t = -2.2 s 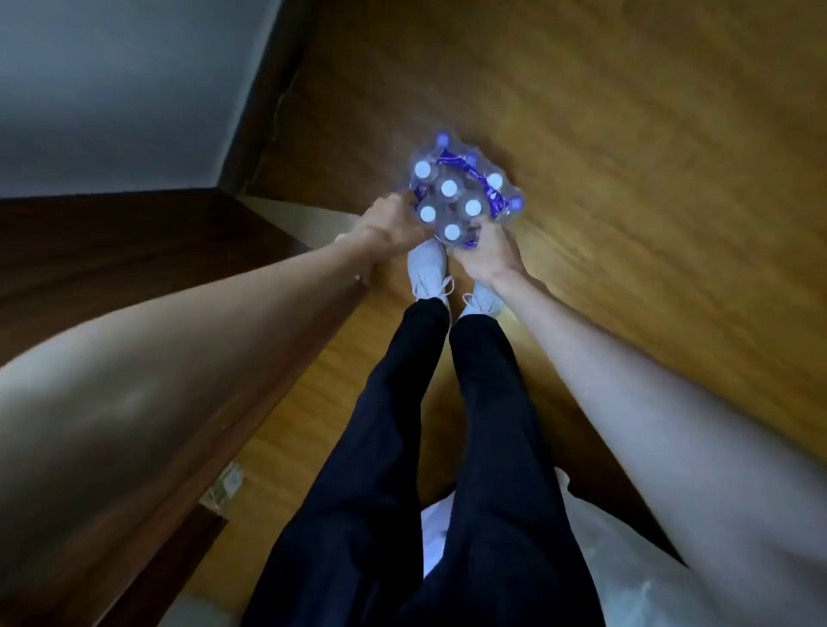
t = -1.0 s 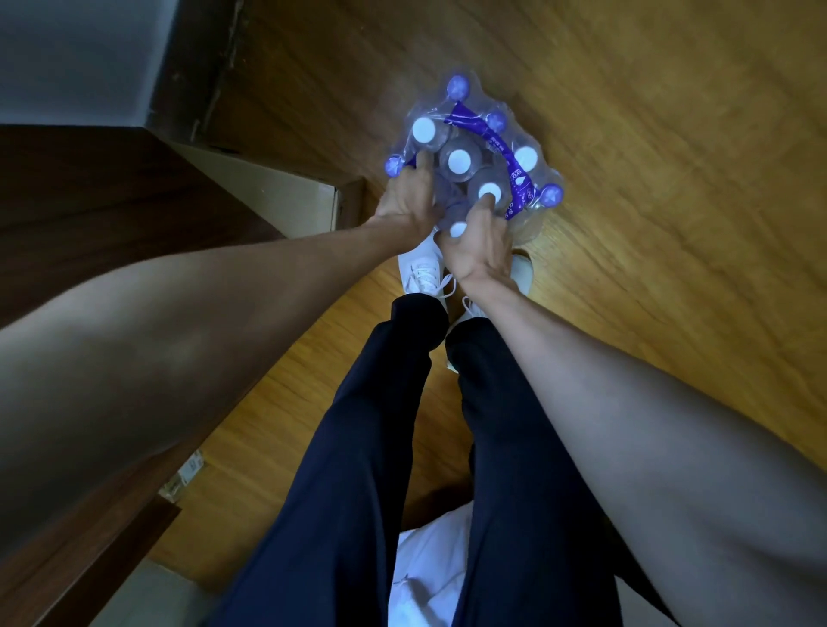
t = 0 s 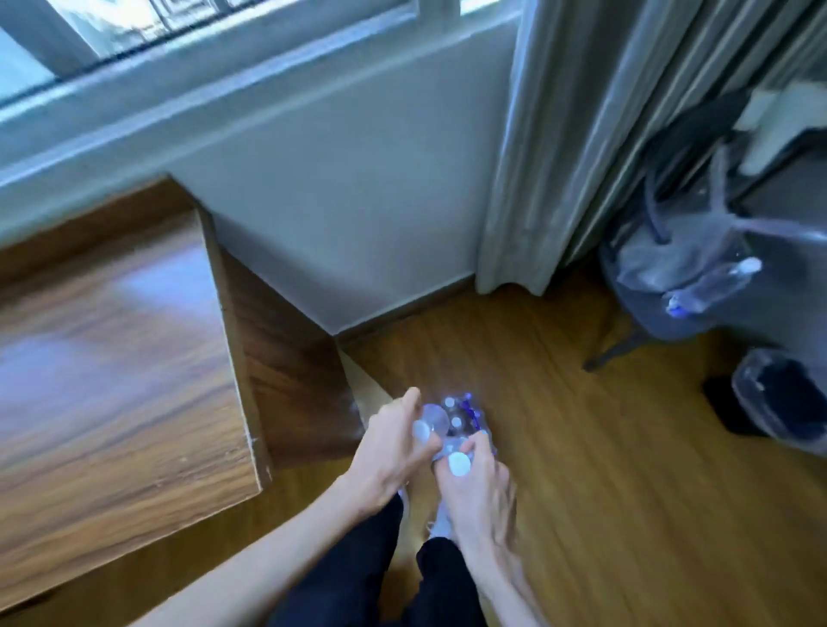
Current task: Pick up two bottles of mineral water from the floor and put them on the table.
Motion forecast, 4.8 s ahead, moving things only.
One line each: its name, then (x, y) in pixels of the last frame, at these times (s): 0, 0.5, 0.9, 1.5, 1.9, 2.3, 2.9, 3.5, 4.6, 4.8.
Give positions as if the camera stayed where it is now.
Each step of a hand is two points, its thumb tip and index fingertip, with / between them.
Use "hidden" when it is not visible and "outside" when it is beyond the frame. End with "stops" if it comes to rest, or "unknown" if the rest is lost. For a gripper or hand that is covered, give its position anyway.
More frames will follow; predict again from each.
clear water bottle with blue label: (430, 424) (244, 428) outside outside outside outside outside outside outside outside
clear water bottle with blue label: (457, 462) (348, 449) (84, 458) outside outside outside outside outside outside outside
left hand: (436, 437)/(421, 422) (233, 419)/(204, 403) outside outside outside outside outside outside outside outside
right hand: (440, 453)/(462, 455) (248, 462)/(296, 433) outside outside outside outside outside outside outside outside

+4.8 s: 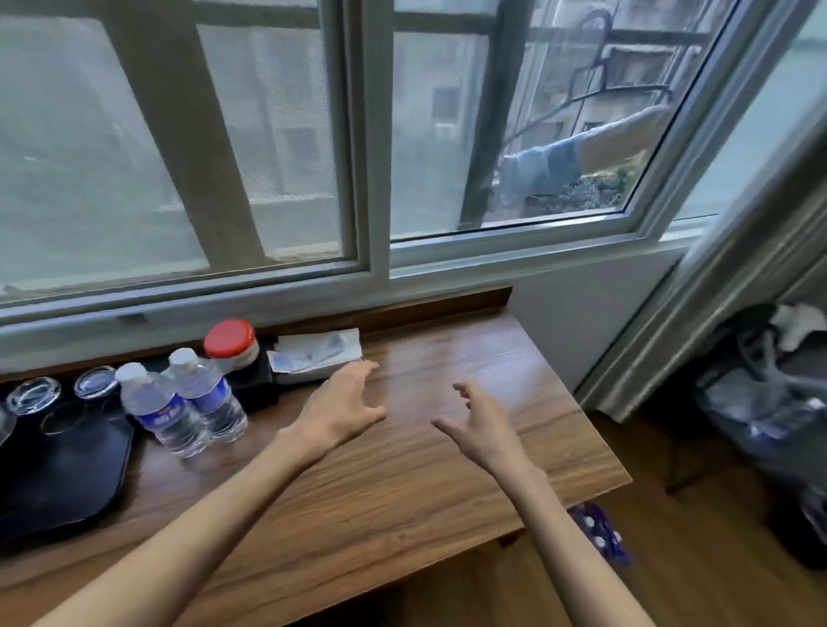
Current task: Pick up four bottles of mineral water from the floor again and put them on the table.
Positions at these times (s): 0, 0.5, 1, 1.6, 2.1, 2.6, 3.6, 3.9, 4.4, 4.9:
clear water bottle with blue label: hidden hidden hidden (605, 517) (605, 517) (597, 520) (668, 490) (745, 458) (788, 407) (673, 442)
clear water bottle with blue label: hidden hidden hidden hidden (649, 511) (603, 539) (683, 509) (749, 469) (803, 422) (694, 443)
left hand: (386, 407)/(376, 361) (562, 449)/(555, 402) (678, 444)/(667, 412) (691, 452)/(672, 430) (629, 491)/(618, 482) (600, 524)/(591, 510) (673, 495)/(658, 485) (755, 462)/(739, 454) (781, 396)/(762, 394) (650, 409)/(644, 414)
right hand: (431, 415)/(455, 380) (614, 482)/(637, 455) (714, 480)/(729, 467) (718, 481)/(724, 478) (645, 508)/(651, 514) (592, 527)/(605, 539) (676, 509)/(686, 511) (743, 468)/(751, 467) (790, 408)/(794, 401) (670, 417)/(677, 402)

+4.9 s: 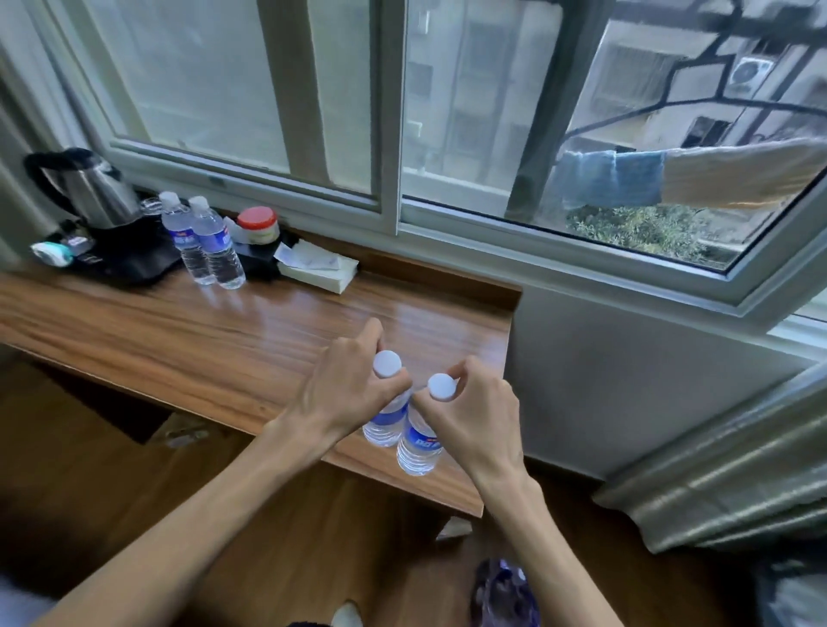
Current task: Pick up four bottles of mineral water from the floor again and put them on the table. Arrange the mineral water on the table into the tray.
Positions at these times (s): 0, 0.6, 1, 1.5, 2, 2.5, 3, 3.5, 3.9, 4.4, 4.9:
clear water bottle with blue label: (386, 402) (225, 297) (162, 246) (115, 219) (111, 203) (115, 209) (140, 233) (140, 233) (113, 237) (50, 183) (105, 196)
clear water bottle with blue label: (425, 429) (265, 311) (193, 258) (144, 233) (136, 215) (141, 220) (172, 241) (184, 250) (151, 250) (101, 205) (127, 201)
left hand: (403, 373)/(376, 362) (251, 278)/(221, 272) (187, 247)/(162, 241) (148, 227)/(127, 220) (154, 212)/(132, 199) (156, 220)/(140, 210) (154, 265)/(161, 239) (170, 266)/(167, 240) (144, 270)/(149, 252) (93, 225)/(85, 197) (131, 233)/(126, 218)
right hand: (416, 390)/(443, 389) (263, 291)/(287, 287) (193, 248)/(221, 253) (155, 231)/(180, 234) (154, 212)/(174, 216) (161, 215)/(183, 218) (167, 260)/(215, 250) (177, 272)/(204, 264) (152, 277)/(178, 258) (102, 230)/(129, 224) (126, 224)/(150, 222)

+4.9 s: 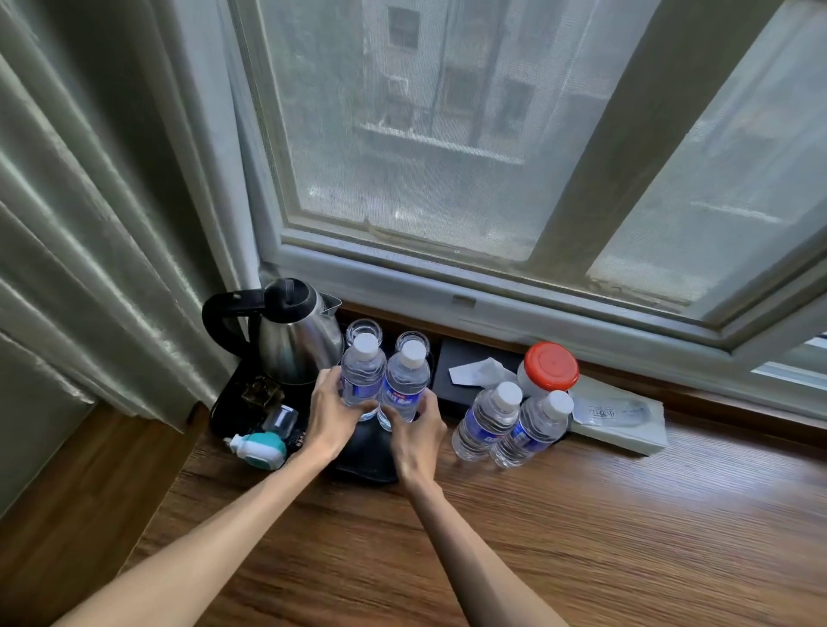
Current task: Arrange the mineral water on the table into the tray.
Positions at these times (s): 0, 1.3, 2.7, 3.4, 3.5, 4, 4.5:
clear water bottle with blue label: (486, 423) (486, 423) (357, 425) (350, 398) (353, 395) stops
clear water bottle with blue label: (532, 429) (532, 429) (405, 427) (394, 402) stops
clear water bottle with blue label: (362, 374) (363, 345) stops
clear water bottle with blue label: (404, 383) (403, 354) stops
left hand: (378, 407)/(359, 379) (469, 464)/(446, 416) (374, 456)/(356, 412) (362, 429)/(339, 400) (366, 425)/(343, 400) (365, 430)/(351, 390) (363, 428)/(348, 399)
right hand: (381, 404)/(406, 388) (486, 462)/(513, 456) (380, 443)/(419, 418) (369, 413)/(406, 405) (371, 414)/(409, 406) (374, 430)/(400, 405) (376, 430)/(403, 405)

